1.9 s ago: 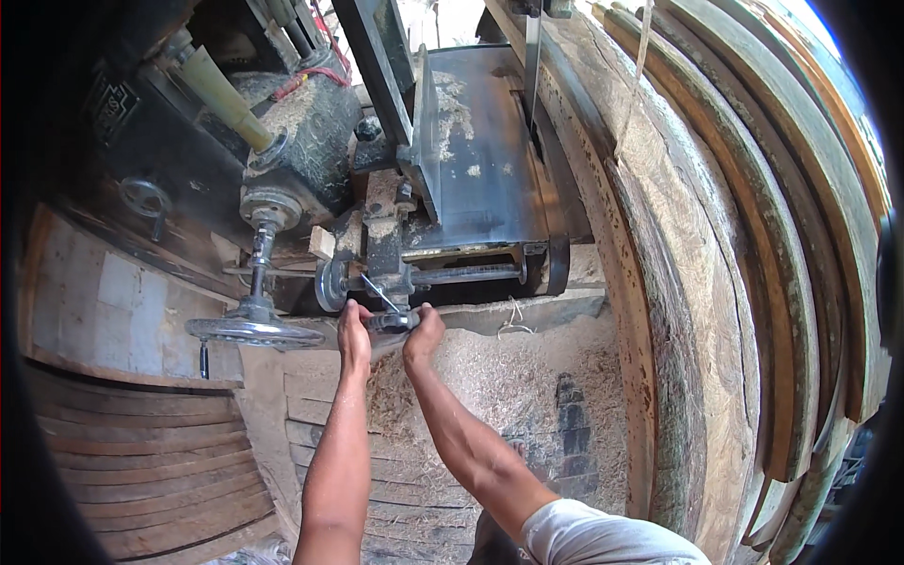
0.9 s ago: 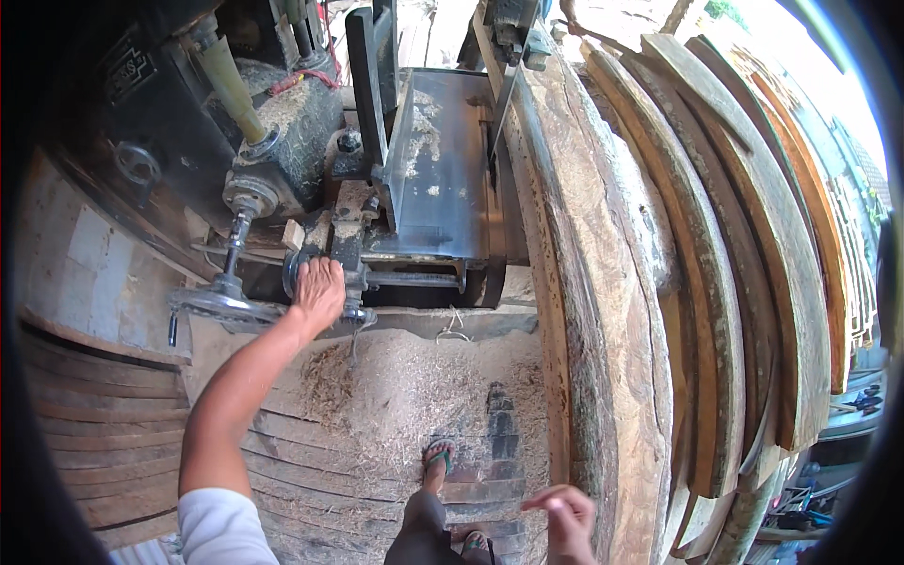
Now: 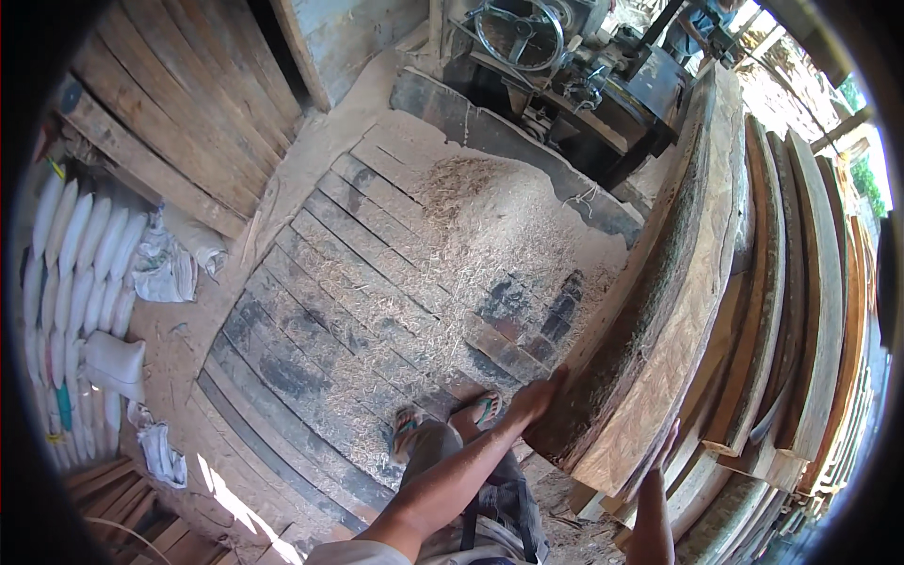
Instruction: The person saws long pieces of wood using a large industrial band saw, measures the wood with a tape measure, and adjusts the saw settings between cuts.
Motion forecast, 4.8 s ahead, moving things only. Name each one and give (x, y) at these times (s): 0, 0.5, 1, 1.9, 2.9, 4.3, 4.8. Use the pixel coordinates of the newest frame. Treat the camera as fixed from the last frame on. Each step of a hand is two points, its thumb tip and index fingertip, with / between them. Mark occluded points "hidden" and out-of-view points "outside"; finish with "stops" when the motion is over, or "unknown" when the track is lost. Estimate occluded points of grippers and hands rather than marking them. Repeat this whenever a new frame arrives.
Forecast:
long thick timber slab: (678, 290) (605, 374) (471, 465) (428, 474) (504, 383) (642, 148) (663, 100)
left hand: (560, 365)/(558, 394) (386, 481)/(402, 485) (269, 488)/(298, 496) (276, 522)/(305, 535) (306, 490)/(328, 493) (504, 277)/(510, 294) (566, 197)/(554, 192)
right hand: (679, 422)/(658, 407) (535, 525)/(519, 502) (413, 563)/(431, 535) outside/(406, 545) (455, 533)/(447, 509) (652, 287)/(620, 284) (665, 281)/(649, 285)

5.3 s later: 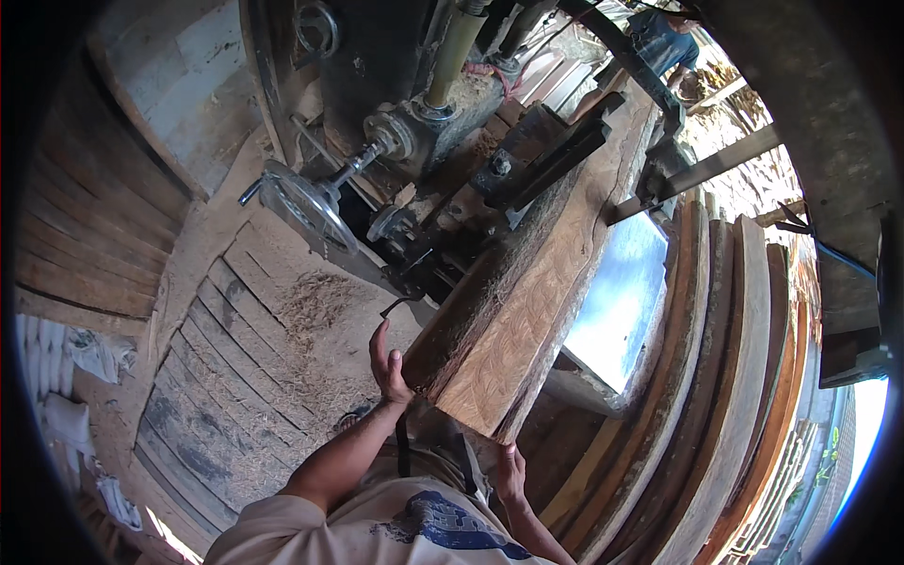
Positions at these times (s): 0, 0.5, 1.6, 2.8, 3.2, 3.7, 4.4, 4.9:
long thick timber slab: (565, 247) (574, 211) (637, 178) (637, 178) (601, 382) (543, 483) (515, 487) (515, 487)
bark-edged timber offcut: hidden hidden (651, 210) (651, 210) (625, 418) (594, 468) stops
left hand: (395, 351)/(384, 321) (435, 312)/(433, 308) (393, 396)/(377, 403) (466, 373)/(467, 386) (462, 453)/(490, 470) outside (313, 470)/(321, 471) (242, 370)/(249, 371)
right hand: (510, 445)/(499, 431) (544, 334)/(558, 312) (521, 455)/(513, 448) (588, 487)/(608, 489) (544, 539)/(547, 534) outside/(423, 562) (418, 465)/(418, 460) unknown

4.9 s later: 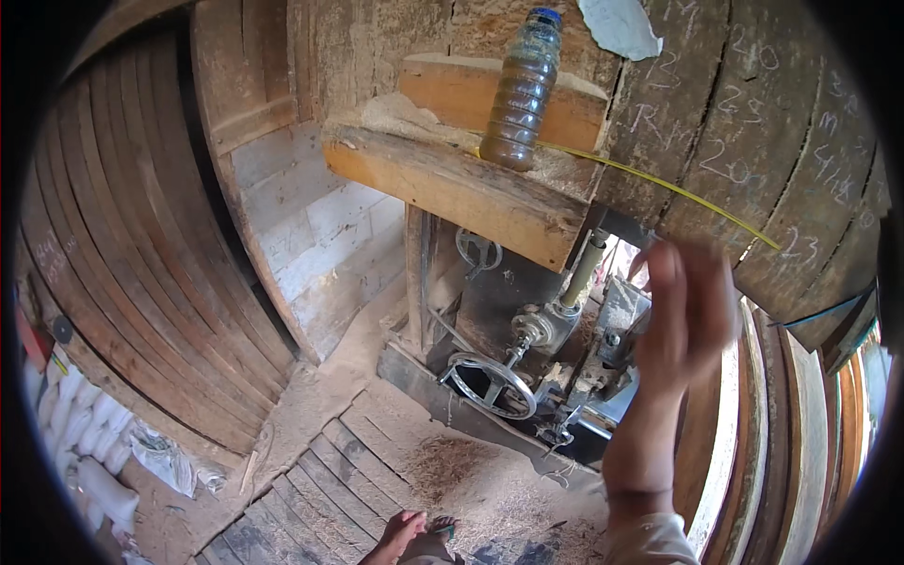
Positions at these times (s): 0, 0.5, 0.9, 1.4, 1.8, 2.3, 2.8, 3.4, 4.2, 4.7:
yellow measuring tape strip: (664, 184) (799, 236) (695, 562) outside outside outside (701, 215) (719, 219) hidden hidden
left hand: (421, 514)/(424, 515) (444, 505)/(445, 506) outside outside outside (619, 553)/(618, 552) (438, 502)/(439, 508) (469, 534)/(465, 536) outside outside
right hand: (656, 247)/(663, 248) (835, 276)/(829, 269) (708, 555)/(710, 557) outside outside outside (736, 235)/(735, 235) (647, 534)/(663, 518) outside unknown

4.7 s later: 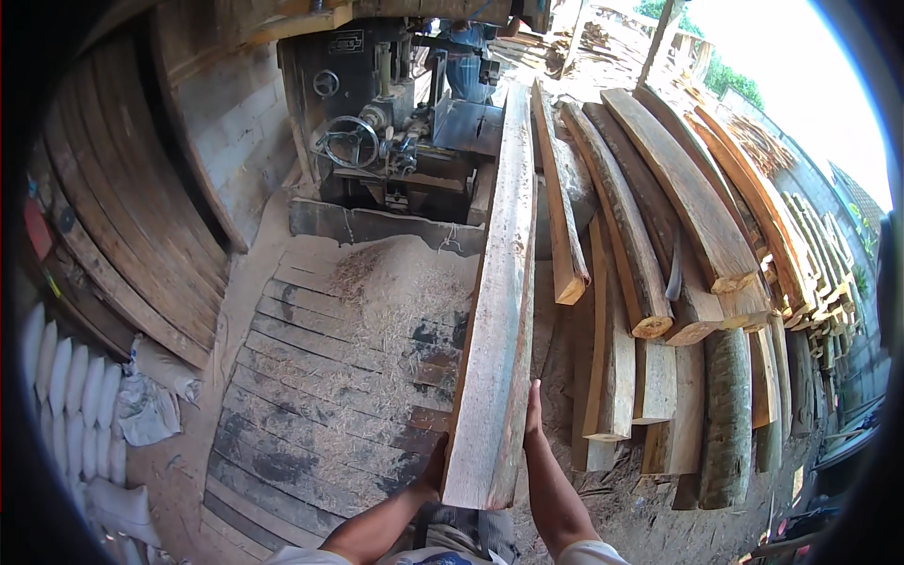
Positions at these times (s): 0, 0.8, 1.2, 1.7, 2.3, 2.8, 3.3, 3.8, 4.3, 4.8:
long thick timber slab: (503, 282) (447, 449) (449, 388) (456, 320) (461, 269) (470, 228) (478, 184) (481, 156) (482, 116) (481, 91)
left hand: (447, 438)/(472, 438) outside (389, 548)/(412, 547) (389, 507)/(412, 510) (399, 463)/(422, 469) (416, 400)/(436, 410) (427, 333)/(443, 345) (444, 269)/(458, 281) (475, 194)/(454, 194) (479, 146)/(458, 144)
right hand: (537, 382)/(512, 374) (482, 540)/(453, 528) (480, 496)/(449, 488) (482, 448)/(454, 445) (494, 386)/(465, 389) (502, 321)/(475, 331) (507, 262)/(484, 275) (509, 211)/(488, 221) (513, 175)/(493, 182) (506, 166)/(507, 174)

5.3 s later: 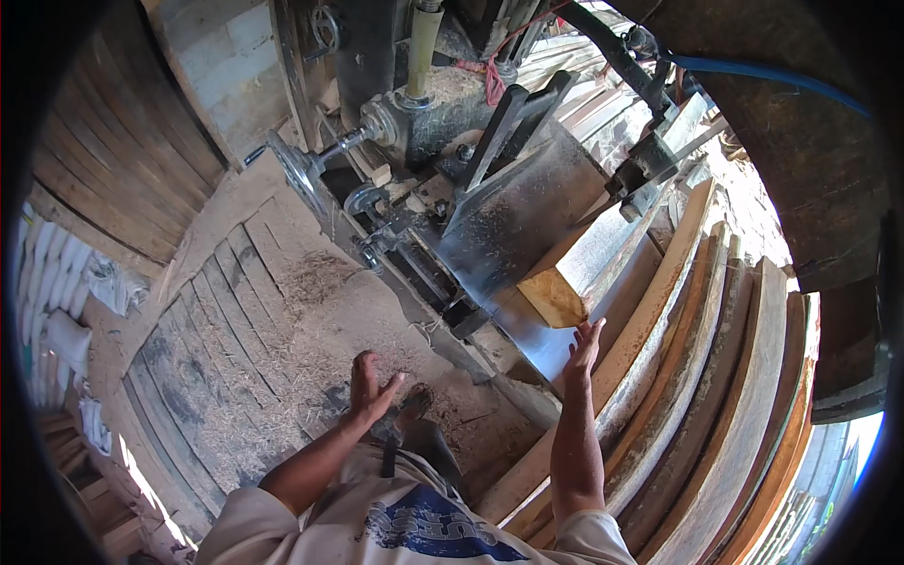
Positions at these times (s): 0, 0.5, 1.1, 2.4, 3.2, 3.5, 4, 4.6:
long thick timber slab: (593, 261) (533, 353) stops
metal band saw fence: (501, 167) (501, 167) (501, 167) (520, 175) (510, 215) (526, 218) (533, 231) (522, 246)
small metal adjustment knob with lever: (367, 254) (367, 254) (367, 254) (384, 246) (385, 275) (388, 289) (403, 298) (413, 294)
left hand: (398, 377)/(375, 356) (324, 400)/(298, 386) (415, 371)/(415, 353) (412, 257)/(400, 256) (385, 305)/(383, 301) (385, 277)/(387, 283) (397, 277)/(398, 278) (406, 275)/(405, 283)
right hand: (604, 322)/(583, 319) (652, 286)/(615, 275) (519, 476)/(494, 452) outside (433, 308)/(440, 316) (397, 407)/(377, 411) (430, 308)/(421, 304) (401, 291)/(415, 295)

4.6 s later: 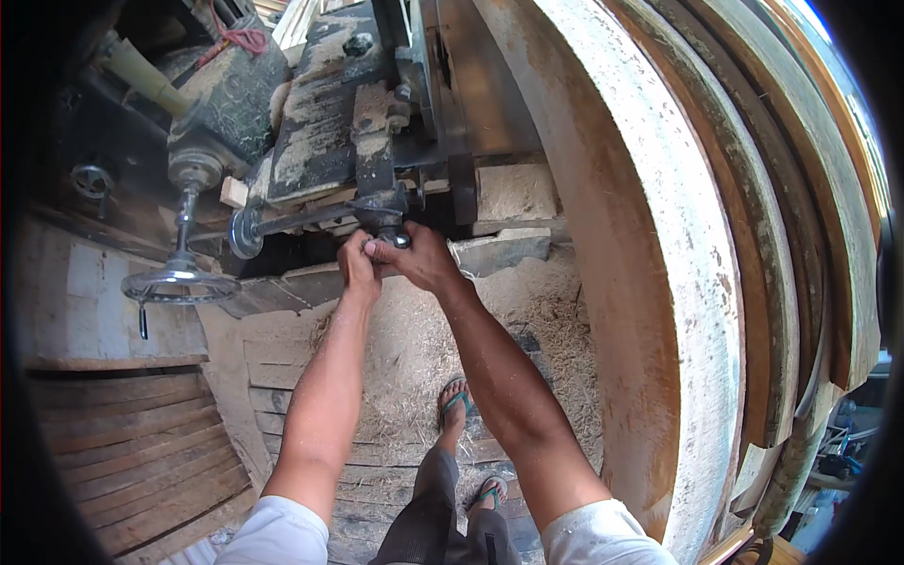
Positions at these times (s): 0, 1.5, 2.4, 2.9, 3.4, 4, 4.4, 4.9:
long thick timber slab: (657, 240) (657, 240) (625, 261) (567, 384) (555, 510) outside outside outside
metal band saw fence: (421, 78) (417, 62) (407, 57) stops
left hand: (365, 234)/(372, 242) (352, 229)/(354, 238) (590, 509)/(604, 511) outside/(541, 561) outside outside outside outside
right hand: (370, 248)/(395, 239) (404, 230)/(403, 247) (697, 514)/(708, 453) (625, 559)/(610, 520) outside outside outside outside

